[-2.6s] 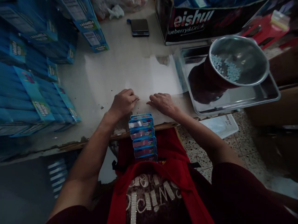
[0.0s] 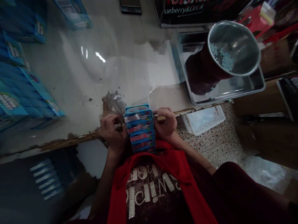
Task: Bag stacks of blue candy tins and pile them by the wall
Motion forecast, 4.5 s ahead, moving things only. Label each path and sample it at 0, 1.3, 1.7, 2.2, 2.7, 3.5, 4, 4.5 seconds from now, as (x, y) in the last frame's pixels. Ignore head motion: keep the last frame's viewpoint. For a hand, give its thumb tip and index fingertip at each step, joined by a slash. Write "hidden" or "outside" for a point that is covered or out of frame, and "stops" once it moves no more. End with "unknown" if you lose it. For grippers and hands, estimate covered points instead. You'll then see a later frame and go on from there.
stack of blue candy tins: (140, 129) (140, 129) (140, 129) (140, 129) (138, 130) (140, 130) (141, 129) (139, 110)
clear plastic bag: (133, 93) (141, 110) (141, 111) (143, 118) (137, 129) (140, 132) (139, 135) (139, 117)
left hand: (125, 121)/(121, 117) (133, 144)/(131, 147) (131, 138)/(130, 138) (132, 145)/(132, 146) (135, 164)/(137, 162) (139, 165)/(135, 144) (136, 158)/(133, 138) (130, 152)/(135, 132)
right hand: (156, 115)/(156, 115) (160, 139)/(162, 143) (159, 134)/(159, 137) (159, 142)/(163, 145) (161, 156)/(164, 155) (155, 117)/(152, 104) (118, 113)/(133, 113) (168, 134)/(165, 122)

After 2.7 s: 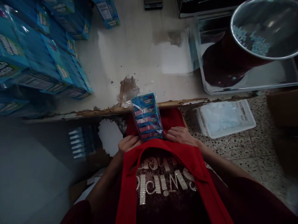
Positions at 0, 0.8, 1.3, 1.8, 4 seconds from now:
stack of blue candy tins: (147, 117) (149, 117) (150, 115) (150, 96) (145, 95)
clear plastic bag: (146, 112) (147, 115) (146, 114) (147, 96) (142, 97)
left hand: (140, 142)/(142, 142) (143, 143)/(142, 125) (142, 137)/(141, 121) (135, 123)/(143, 113) unknown
right hand: (164, 139)/(168, 140) (160, 92)/(159, 82) (129, 84)/(142, 90) (172, 114)/(171, 102) (153, 121)/(149, 118)

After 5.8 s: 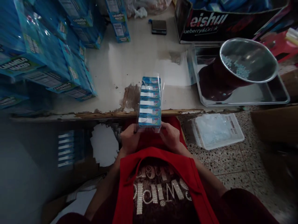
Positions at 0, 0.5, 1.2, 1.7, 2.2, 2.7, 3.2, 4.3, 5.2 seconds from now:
stack of blue candy tins: (150, 102) (150, 103) (150, 104) (149, 91) (149, 95) (150, 97) stops
clear plastic bag: (150, 104) (150, 106) (150, 106) (149, 95) (150, 101) (150, 103) (149, 102) (149, 106) (149, 106)
left hand: (141, 128)/(139, 131) (140, 129)/(139, 133) (147, 131)/(137, 113) (142, 114)/(139, 119) (142, 122)/(138, 132) (148, 121)/(139, 109) (143, 119)/(141, 117) (141, 73)/(140, 70) (140, 86)/(138, 71)
right hand: (159, 128)/(157, 123) (162, 128)/(161, 134) (155, 133)/(159, 108) (160, 114)/(161, 119) (162, 121)/(164, 129) (157, 123)/(159, 108) (161, 118)/(163, 126) (147, 83)/(146, 80) (147, 81)/(150, 84)

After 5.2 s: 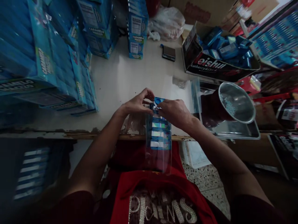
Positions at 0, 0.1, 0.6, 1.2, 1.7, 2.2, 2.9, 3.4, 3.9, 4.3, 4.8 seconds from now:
left hand: (153, 114)/(153, 97) (153, 116)/(153, 99) (151, 115)/(152, 101) (159, 112)/(152, 101) (157, 113)/(153, 100) (158, 113)/(155, 98) (158, 112)/(156, 101) (157, 99)/(158, 97) (158, 100)/(156, 96) (155, 95)/(153, 94) (156, 95)/(153, 94)
right hand: (160, 109)/(161, 110) (160, 109)/(161, 111) (161, 108)/(162, 111) (157, 108)/(161, 110) (161, 101)/(163, 103) (156, 99)/(161, 98) (163, 100)/(167, 99) (159, 95)/(167, 94) (157, 95)/(162, 94) (155, 92)/(160, 92) (156, 97)/(156, 95)

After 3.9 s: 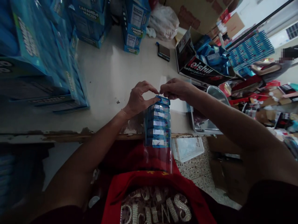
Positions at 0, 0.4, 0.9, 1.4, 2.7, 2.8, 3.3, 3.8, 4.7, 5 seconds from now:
left hand: (159, 98)/(157, 94) (156, 93)/(154, 92) (157, 94)/(153, 92) (158, 97)/(155, 92) (160, 101)/(161, 102) (160, 102)/(161, 102) (161, 104)/(163, 104) stops
right hand: (157, 93)/(164, 93) (156, 90)/(161, 90) (158, 95)/(158, 93) (157, 97)/(161, 94) (157, 94)/(166, 95) (158, 95)/(165, 95) (162, 101)/(173, 102) (159, 89)/(166, 98) (162, 99)/(162, 97) (164, 95)/(165, 97)

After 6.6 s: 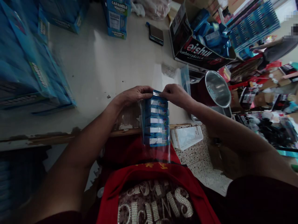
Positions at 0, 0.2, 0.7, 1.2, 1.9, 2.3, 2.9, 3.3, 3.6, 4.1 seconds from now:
stack of blue candy tins: (156, 120) (157, 120) (157, 120) (156, 120) (155, 119) (158, 120) (155, 116) (153, 116) (152, 114) (150, 115)
clear plastic bag: (156, 128) (156, 128) (156, 129) (155, 127) (154, 132) (157, 131) (153, 127) (152, 124) (152, 120) (150, 115)
left hand: (155, 96)/(158, 95) (155, 96)/(157, 95) (156, 95)/(155, 96) (155, 95)/(153, 96) (150, 105)/(143, 104) (153, 103)/(144, 104) (150, 96)/(141, 98) (146, 93)/(138, 94) (150, 87)/(138, 86) (150, 83)/(138, 82)
right hand: (161, 95)/(165, 97) (159, 96)/(168, 98) (166, 101)/(159, 97) (158, 99)/(159, 104) (170, 106)/(167, 105) (173, 107)/(169, 106) (169, 98)/(165, 99) (169, 95)/(164, 96) (168, 88)/(164, 91) (168, 86)/(163, 89)

